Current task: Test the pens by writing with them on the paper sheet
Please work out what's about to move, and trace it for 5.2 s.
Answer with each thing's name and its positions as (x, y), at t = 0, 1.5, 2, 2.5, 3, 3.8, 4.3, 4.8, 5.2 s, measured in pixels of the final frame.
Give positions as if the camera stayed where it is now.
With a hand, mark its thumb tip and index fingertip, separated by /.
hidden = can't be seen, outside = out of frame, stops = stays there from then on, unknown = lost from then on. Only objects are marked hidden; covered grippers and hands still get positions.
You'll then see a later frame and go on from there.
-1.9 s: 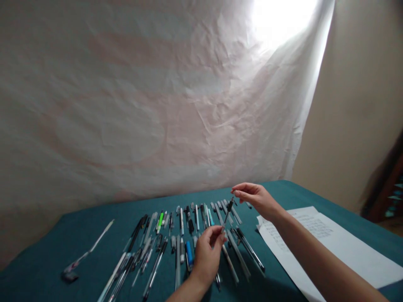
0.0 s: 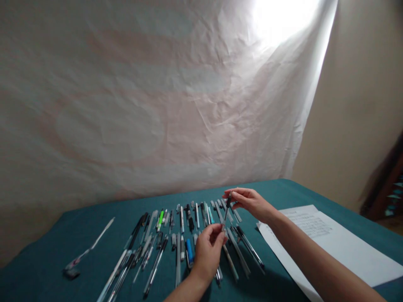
clear pen with black grip: (227, 211) (227, 215) (278, 207) (315, 235) (319, 236) stops
left hand: (225, 232)/(226, 227) (228, 233)/(229, 227) (283, 282)/(282, 257) outside/(298, 266) outside/(297, 266) outside/(298, 268) unknown
right hand: (234, 194)/(227, 194) (232, 205)/(226, 203) (262, 213)/(264, 215) (295, 236)/(295, 238) (301, 237)/(306, 246) stops

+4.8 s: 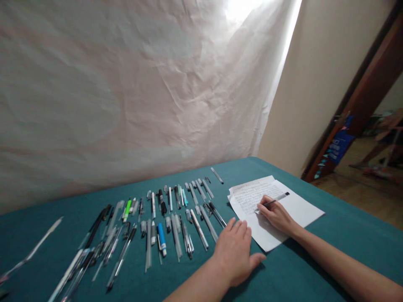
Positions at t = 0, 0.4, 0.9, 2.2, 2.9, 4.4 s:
clear pen with black grip: (273, 202) (273, 202) (275, 200) (209, 181) (215, 226) (215, 237)
clear pen cap with dark clip: (208, 180) (208, 180) (208, 180) (206, 178) (181, 209) (189, 215)
left hand: (270, 260)/(255, 229) (270, 259)/(254, 229) (267, 256)/(252, 228) (192, 216)/(197, 212) (177, 205)/(181, 205) (184, 209)/(188, 209)
right hand: (260, 205)/(262, 210) (260, 206)/(263, 211) (261, 204)/(264, 209) (207, 181)/(204, 178) (199, 216)/(191, 206) (197, 226)/(194, 225)

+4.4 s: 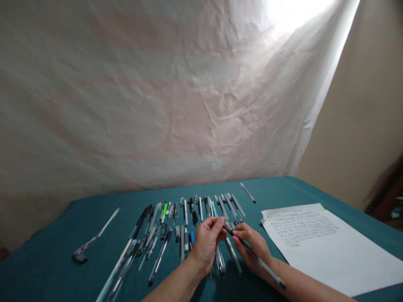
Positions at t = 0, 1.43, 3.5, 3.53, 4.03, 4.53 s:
clear pen with black grip: (257, 258) (251, 193) stops
frosted translucent pen: (239, 206) (239, 206) (229, 198) (228, 199) (216, 218) (193, 207)
clear pen cap with dark clip: (228, 227) (243, 185) stops
thin pen refill: hidden hidden (223, 194) (222, 195) (218, 227) (225, 221)
left hand: (223, 220)/(226, 221) (210, 216)/(212, 214) (229, 231)/(235, 229) (226, 221)/(229, 220) (213, 212)/(213, 213) (184, 205)/(186, 205)
right hand: (235, 241)/(233, 238) (254, 195)/(258, 199) (227, 204)/(230, 209) (226, 205)/(228, 210) (221, 232)/(225, 237) (237, 225)/(231, 230)

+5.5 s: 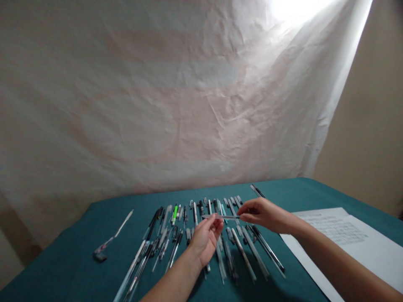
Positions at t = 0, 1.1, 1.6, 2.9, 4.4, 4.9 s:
small black pen end plug: (241, 202) (245, 206) (246, 207) (238, 217) (235, 214) (235, 213)
right hand: (241, 217)/(240, 221) (250, 208)/(243, 203) (249, 209)/(245, 210) (242, 220)/(239, 216) (234, 211)/(240, 220) (234, 211)/(240, 221)

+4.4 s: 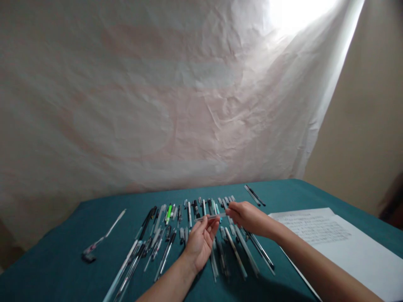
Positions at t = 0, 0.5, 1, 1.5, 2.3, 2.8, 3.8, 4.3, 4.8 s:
frosted translucent pen: (213, 217) (213, 217) (213, 218) (213, 218) (213, 217) (215, 218) (333, 234) (338, 240) (337, 242)
small black pen end plug: (229, 213) (228, 213) (228, 214) (228, 214) (228, 215) (231, 218) (359, 233) (360, 234) (358, 236)
left hand: (208, 218)/(210, 217) (208, 218)/(210, 217) (208, 218)/(210, 217) (209, 217)/(211, 217) (208, 217)/(211, 218) (210, 218)/(212, 218) (246, 258)/(247, 261) (250, 264)/(252, 266) (250, 264)/(250, 267)
right hand: (228, 211)/(233, 220) (227, 211)/(233, 220) (228, 214)/(232, 218) (229, 212)/(233, 221) (228, 213)/(233, 221) (230, 214)/(226, 216) (312, 234)/(312, 239) (317, 240)/(323, 249) (317, 242)/(322, 249)

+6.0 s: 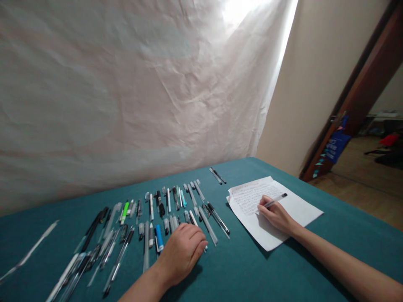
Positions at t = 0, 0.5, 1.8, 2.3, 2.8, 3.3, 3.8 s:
frosted translucent pen: (272, 203) (271, 197) (204, 208) (206, 237) (204, 241) (203, 244) (201, 249)
small black pen end plug: (285, 195) (286, 194) (214, 221) (220, 252) (221, 257) (220, 262) (217, 271)
frosted translucent pen cap: hidden hidden (179, 212) (174, 215) (180, 222) (182, 224) (182, 225)
left hand: (205, 244)/(208, 246) (202, 242)/(205, 243) (180, 218)/(185, 211) (171, 212)/(171, 208) (174, 214)/(173, 211) (177, 217)/(177, 215) (178, 219)/(177, 217)
right hand: (260, 207)/(263, 212) (256, 197)/(255, 202) (193, 207)/(187, 198) (188, 237)/(179, 219) (191, 235)/(188, 233) (190, 238)/(180, 233) (189, 240)/(177, 235)

